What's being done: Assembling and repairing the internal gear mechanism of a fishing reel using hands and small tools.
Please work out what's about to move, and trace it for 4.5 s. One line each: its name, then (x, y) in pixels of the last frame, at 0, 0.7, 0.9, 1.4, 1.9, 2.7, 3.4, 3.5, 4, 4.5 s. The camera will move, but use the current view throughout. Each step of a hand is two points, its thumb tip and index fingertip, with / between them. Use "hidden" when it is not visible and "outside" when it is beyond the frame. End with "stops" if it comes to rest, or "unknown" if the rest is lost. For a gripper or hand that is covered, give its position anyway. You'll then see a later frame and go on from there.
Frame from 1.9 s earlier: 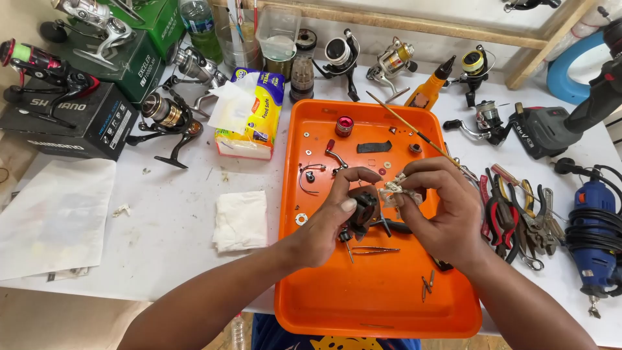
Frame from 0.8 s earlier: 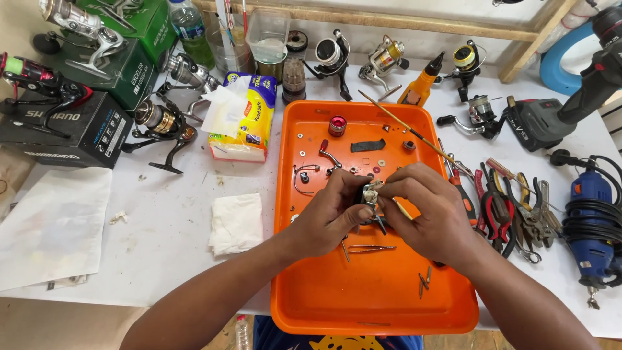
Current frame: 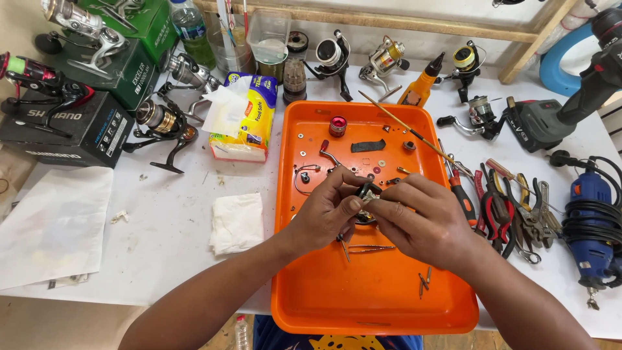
black reel rotor: (365, 197) (369, 196) (371, 196) (372, 194) (369, 191) (352, 173) (372, 199) (373, 201) (368, 203) (367, 209)
small crumpled tissue wad: (368, 199) (393, 184) (402, 169) (388, 190) (386, 186) (378, 184) (371, 186) (370, 189) (376, 195) (369, 195)
left hand: (356, 199)/(364, 185) (369, 213)/(366, 170) (367, 207)/(376, 180) (365, 206)/(369, 174) (359, 197)/(363, 170) (340, 173)/(350, 152) (363, 194)/(372, 174) (365, 196)/(372, 175) (360, 194)/(363, 179) (359, 199)/(360, 189)
right hand: (372, 206)/(368, 208) (402, 182)/(399, 176) (409, 171)/(407, 162) (377, 206)/(375, 175) (368, 214)/(377, 169) (376, 192)/(382, 181) (381, 183)/(379, 179) (380, 185)/(378, 182) (382, 197)/(376, 188) (393, 192)/(378, 201)

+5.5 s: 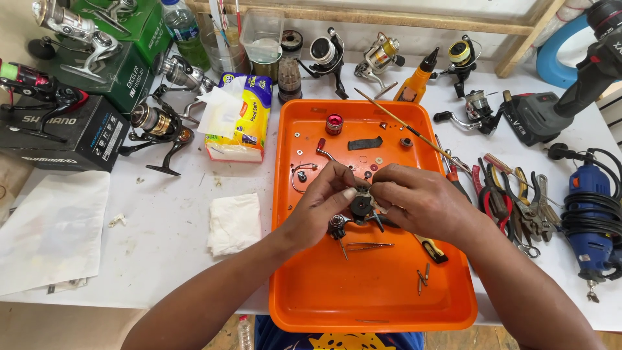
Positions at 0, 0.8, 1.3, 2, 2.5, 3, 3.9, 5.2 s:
black reel rotor: (362, 204) (371, 180) (372, 183) (371, 194) (373, 198) (354, 181) (359, 187) (365, 196)
small crumpled tissue wad: (365, 192) (368, 179) (372, 187) (386, 191) (388, 196) (397, 177) (386, 166) (366, 174)
left hand: (354, 192)/(353, 188) (354, 185)/(360, 167) (362, 196)/(367, 177) (368, 210)/(362, 181) (365, 215)/(360, 179) (342, 187)/(342, 159) (358, 206)/(356, 173) (363, 211)/(364, 193)
right hand: (376, 196)/(378, 199) (368, 190)/(371, 161) (371, 195)/(374, 171) (379, 202)/(375, 181) (380, 212)/(374, 187) (390, 191)/(388, 171) (387, 170)/(387, 159) (378, 187)/(373, 172)

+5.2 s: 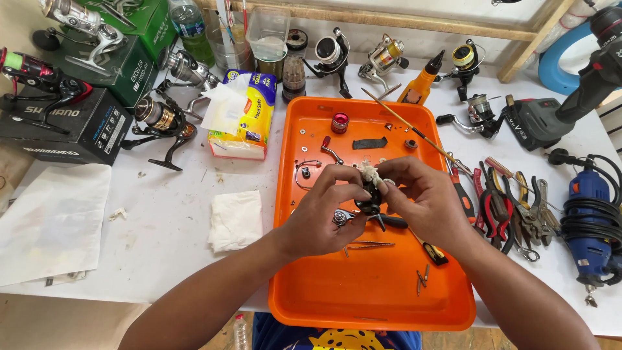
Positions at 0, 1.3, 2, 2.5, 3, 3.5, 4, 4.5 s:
black reel rotor: (369, 195) (359, 192) (357, 191) (358, 190) (355, 190) (356, 190) (362, 177) (363, 178)
small crumpled tissue wad: (370, 173) (358, 186) (351, 182) (351, 181) (351, 185) (347, 183) (350, 173) (350, 174)
left hand: (367, 210)/(369, 191) (354, 188)/(352, 186) (357, 190)/(356, 173) (356, 186)/(354, 172) (355, 189)/(347, 178) (354, 191)/(342, 177) (362, 187)/(359, 164) (361, 185)/(358, 166)
right hand: (382, 187)/(377, 171) (369, 193)/(376, 182) (367, 188)/(372, 181) (366, 184)/(371, 180) (363, 190)/(365, 172) (362, 193)/(363, 170) (367, 184)/(364, 162) (365, 184)/(365, 162)

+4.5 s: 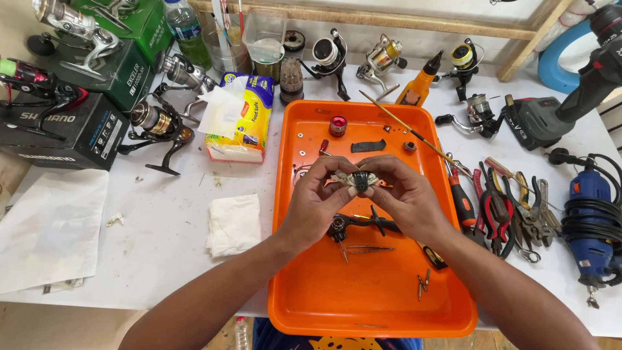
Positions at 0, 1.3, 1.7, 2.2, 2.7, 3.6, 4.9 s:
small crumpled tissue wad: (348, 178) (350, 181) (353, 173) (350, 178) (349, 184) (366, 190) (383, 187)
left hand: (359, 189)/(356, 170) (355, 188)/(354, 174) (355, 183)/(353, 163) (354, 184)/(347, 171) (357, 189)/(352, 181) (369, 202)/(356, 173) (363, 205)/(365, 173)
right hand: (363, 188)/(363, 165) (370, 184)/(364, 172) (375, 176)/(367, 157) (372, 179)/(371, 168) (367, 183)/(369, 174) (360, 194)/(359, 163) (385, 184)/(378, 178)

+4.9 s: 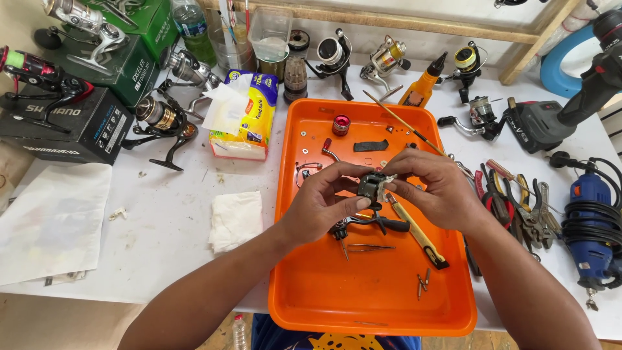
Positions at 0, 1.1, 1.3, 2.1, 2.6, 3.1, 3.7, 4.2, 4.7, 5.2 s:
black reel rotor: (371, 189) (368, 182) (367, 185) (370, 187) (369, 185) (367, 183) (376, 188) (356, 183) stops
small crumpled tissue wad: (387, 185) (388, 189) (379, 190) (381, 193) (381, 200) (376, 208) (380, 199) (367, 197) (395, 183) (372, 198)
left hand: (367, 202)/(370, 170) (371, 202)/(364, 168) (372, 203)/(365, 170) (375, 205)/(364, 174) (374, 205)/(361, 172) (367, 199)/(359, 168) (370, 207)/(368, 175) (349, 172)/(355, 166) (340, 168)/(360, 161) (345, 170)/(366, 160)
right hand: (389, 182)/(382, 175) (393, 189)/(393, 175) (383, 187)/(385, 179) (384, 191)/(384, 190) (380, 203)/(384, 201) (376, 203)/(379, 196) (379, 196)/(383, 190) (372, 202)/(373, 200) (397, 183)/(400, 174) (373, 194)/(370, 190)

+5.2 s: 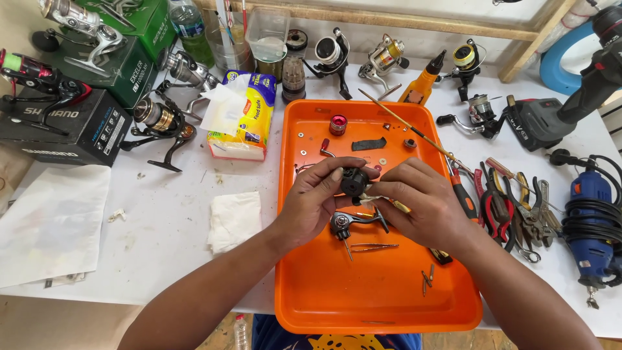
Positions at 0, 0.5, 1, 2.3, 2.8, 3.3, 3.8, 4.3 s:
black reel rotor: (354, 183) (354, 184) (358, 189) (349, 179) (353, 176) (362, 188) (363, 193) (365, 195)
small crumpled tissue wad: (370, 198) (365, 204) (379, 196) (381, 189) (394, 158) (371, 188) (371, 199) (393, 180)
left hand: (343, 170)/(364, 160) (360, 188)/(368, 167) (368, 204)/(373, 172) (350, 177)/(357, 158) (363, 197)/(362, 151) (375, 213)/(365, 170) (378, 218)/(367, 180) (378, 214)/(368, 180)
right hand: (371, 194)/(368, 190) (366, 202)/(369, 198) (382, 197)/(385, 191) (381, 186)/(384, 180) (393, 164)/(398, 155) (374, 192)/(373, 183) (374, 200)/(374, 197) (393, 184)/(392, 172)

